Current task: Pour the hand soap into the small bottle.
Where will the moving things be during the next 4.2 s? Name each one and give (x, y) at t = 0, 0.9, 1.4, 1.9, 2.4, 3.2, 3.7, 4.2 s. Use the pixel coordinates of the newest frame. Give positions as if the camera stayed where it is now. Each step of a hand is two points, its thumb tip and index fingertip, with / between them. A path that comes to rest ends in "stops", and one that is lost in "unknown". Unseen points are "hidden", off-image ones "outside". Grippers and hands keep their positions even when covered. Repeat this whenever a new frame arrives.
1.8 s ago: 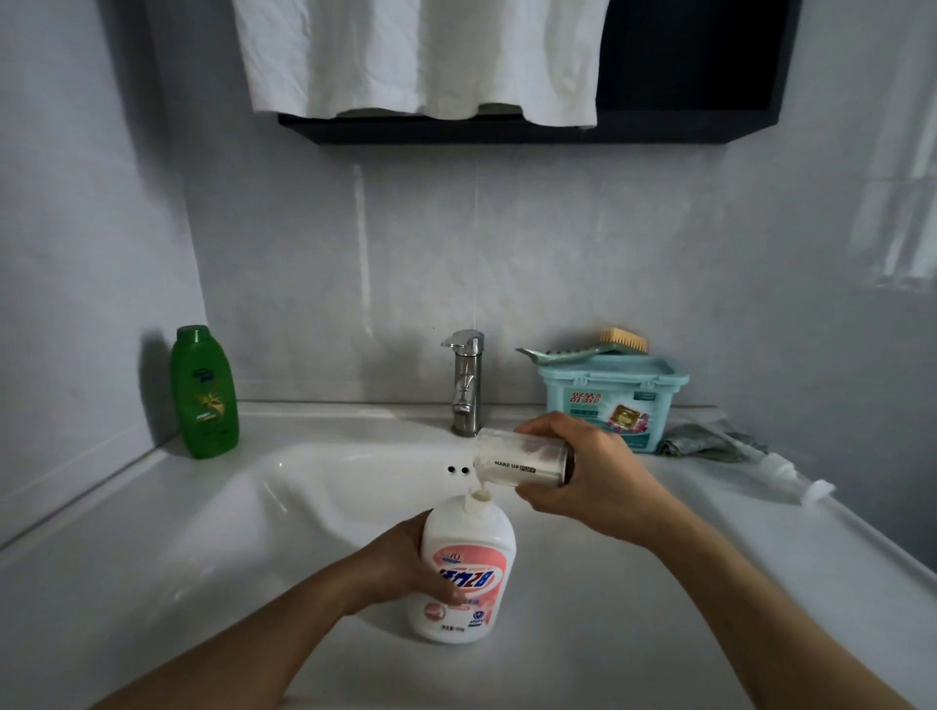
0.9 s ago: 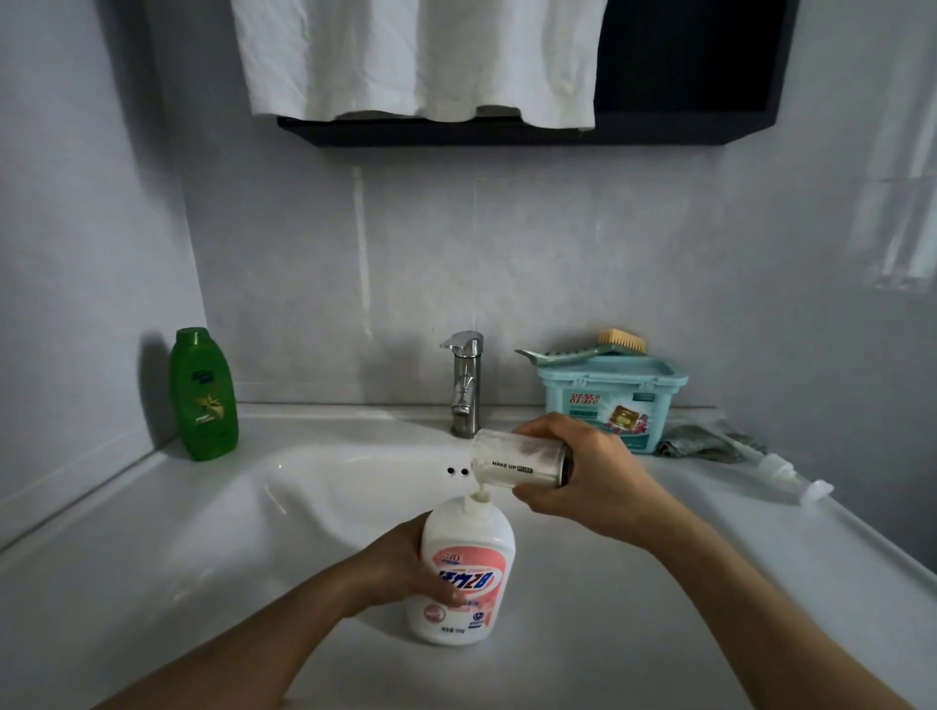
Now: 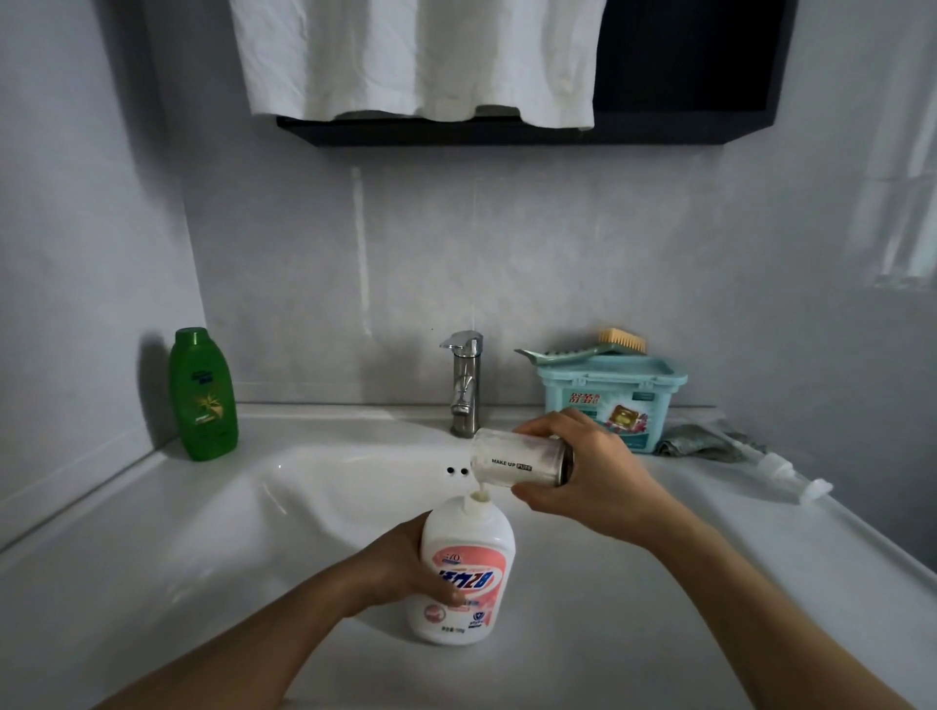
small clear bottle with metallic base: (520, 458) (521, 456) (521, 453) (520, 452) (519, 446) (514, 441) stops
right hand: (510, 485)/(512, 427) (511, 484)/(523, 424) (508, 478)/(517, 419) (505, 473)/(523, 408) (506, 465)/(533, 406) (510, 461)/(539, 409) stops

